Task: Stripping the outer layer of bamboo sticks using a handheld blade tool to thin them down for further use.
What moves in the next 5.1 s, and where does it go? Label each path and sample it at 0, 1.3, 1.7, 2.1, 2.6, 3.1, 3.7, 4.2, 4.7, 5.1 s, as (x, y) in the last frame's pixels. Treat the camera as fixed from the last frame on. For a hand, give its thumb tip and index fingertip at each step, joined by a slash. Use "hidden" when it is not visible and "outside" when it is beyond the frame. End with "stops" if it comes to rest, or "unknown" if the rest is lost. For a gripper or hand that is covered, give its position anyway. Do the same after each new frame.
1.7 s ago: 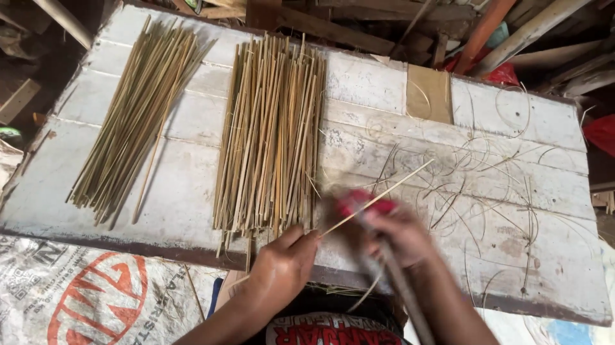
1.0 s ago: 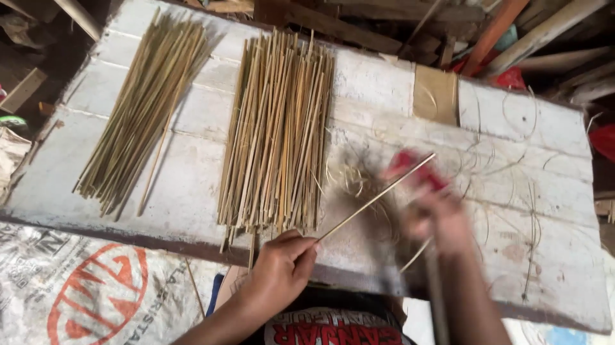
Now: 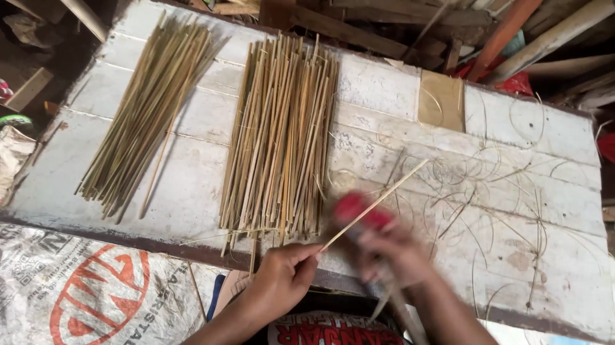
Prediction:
long-handled knife: (392, 287) (408, 272) (441, 247) (425, 253) (374, 291) (387, 276) (427, 269) (407, 286) (465, 254) (469, 262)
thin bamboo stick: (356, 220) (328, 247) (316, 248) (312, 243) (273, 271) (276, 260) (299, 264) (378, 213) (385, 210) (387, 216)
left hand: (316, 267)/(329, 248) (320, 254)/(328, 250) (312, 250)/(319, 254) (318, 245)/(323, 246) (323, 240)/(322, 244) (311, 241)/(312, 256) (311, 202)/(313, 206) (312, 260)/(318, 255) (307, 260)/(308, 267) (305, 264)/(309, 265)
right hand: (385, 269)/(365, 222) (376, 222)/(370, 208) (418, 186)/(404, 165) (401, 201)/(382, 180) (360, 233)/(358, 217) (366, 226)/(363, 216) (478, 187)/(392, 172) (385, 224)/(374, 197) (444, 188)/(432, 164) (445, 197)/(437, 177)

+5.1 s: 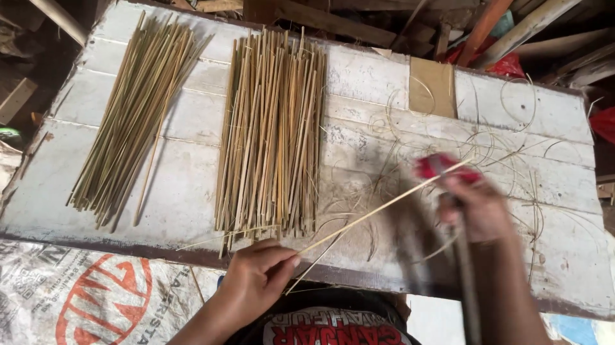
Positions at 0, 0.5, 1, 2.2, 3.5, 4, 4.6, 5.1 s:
long-handled knife: (463, 249) (444, 250) (382, 271) (299, 173) (467, 261) (453, 263) (442, 263) (454, 269)
thin bamboo stick: (380, 209) (378, 200) (374, 193) (115, 128) hidden hidden hidden hidden
thin bamboo stick: hidden hidden hidden hidden hidden hidden (283, 93) (451, 175)
left hand: (299, 263)/(304, 263) (298, 252)/(304, 251) (302, 236)/(308, 238) (145, 180)/(118, 174) (392, 138)/(405, 138) (300, 165)/(299, 145) (274, 133)/(275, 141) (359, 207)/(361, 196)
right hand: (436, 186)/(427, 167) (422, 184)/(404, 162) (350, 223)/(339, 212) (227, 109)/(228, 105) (472, 224)/(458, 191) (459, 222)/(443, 198) (442, 223)/(428, 198) (475, 220)/(442, 192)

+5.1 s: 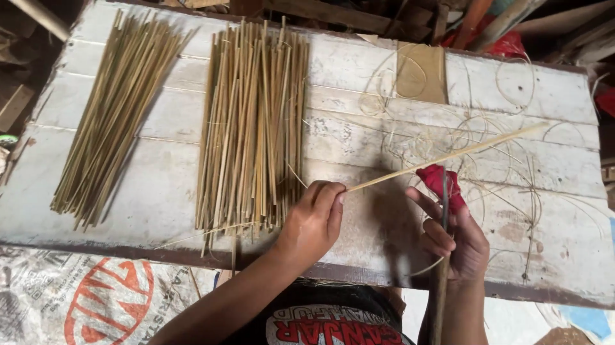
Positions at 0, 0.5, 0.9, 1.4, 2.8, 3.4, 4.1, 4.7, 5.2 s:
long-handled knife: (442, 259) (402, 275) (509, 242) (485, 254) (469, 260) (449, 260) (395, 276) (467, 255) (464, 249)
thin bamboo stick: (432, 163) (429, 185) (382, 202) (395, 211) (390, 205) (378, 207) (385, 205) (378, 201) (375, 196)
left hand: (339, 198)/(342, 187) (362, 224)/(363, 217) (325, 240)/(331, 234) (329, 241)/(333, 241) (328, 231)/(327, 233) (319, 231)/(317, 231) (330, 227)/(333, 228) (315, 220)/(316, 224) (308, 215)/(309, 219)
right hand: (463, 208)/(431, 180) (394, 224)/(393, 192) (510, 184)/(506, 149) (486, 169)/(469, 158) (451, 192)/(440, 169) (435, 195)/(432, 167) (373, 225)/(362, 208) (451, 184)/(439, 162) (449, 184)/(444, 172)

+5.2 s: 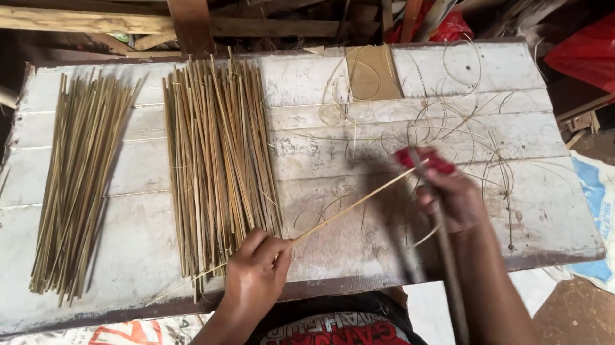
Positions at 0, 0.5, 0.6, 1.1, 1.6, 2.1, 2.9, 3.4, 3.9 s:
long-handled knife: (444, 240) (429, 240) (416, 249) (415, 246) (368, 278) (424, 241) (419, 253) (424, 262) (448, 234)
thin bamboo stick: (348, 209) (340, 210) (337, 210) (325, 224) (271, 280) (285, 238) (328, 193) (360, 208) (330, 232)
left hand: (286, 242)/(289, 246) (277, 240)/(281, 252) (280, 234)/(285, 247) (283, 247)/(286, 246) (310, 243)/(313, 244) (297, 239)/(301, 240) (238, 206)/(259, 202) (320, 231)/(327, 217) (303, 257)/(306, 254)
right hand: (417, 180)/(411, 168) (400, 183)/(392, 156) (387, 187)/(377, 176) (386, 194)/(370, 179) (336, 235)/(325, 228) (409, 195)/(404, 163) (409, 203)/(398, 184) (413, 210)/(400, 193) (425, 179)/(424, 156)

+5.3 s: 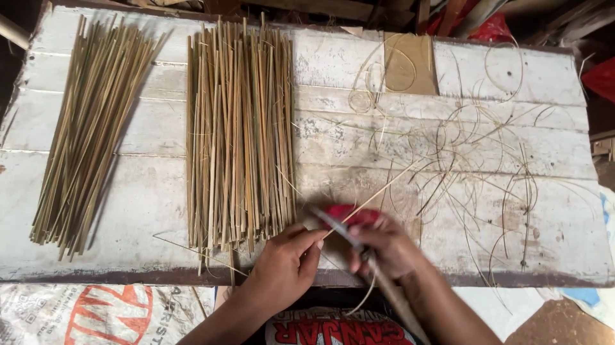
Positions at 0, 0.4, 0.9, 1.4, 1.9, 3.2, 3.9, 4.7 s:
long-handled knife: (381, 278) (377, 278) (415, 263) (436, 244) (426, 243) (424, 254) (470, 245) (430, 269)
thin bamboo stick: (348, 218) (346, 219) (340, 221) (333, 221) (318, 223) (328, 219) (375, 203) (329, 232)
left hand: (317, 248)/(329, 232) (317, 250)/(326, 239) (310, 254)/(318, 248) (302, 242)/(309, 236) (304, 235)/(306, 235) (302, 230)/(303, 237) (292, 221)/(295, 209) (344, 227)/(344, 228)
right hand: (356, 224)/(345, 213) (353, 233)/(340, 207) (386, 208)/(378, 196) (415, 181)/(402, 158) (405, 193)/(391, 170) (408, 194)/(397, 176) (484, 196)/(468, 180) (414, 201)/(416, 188)

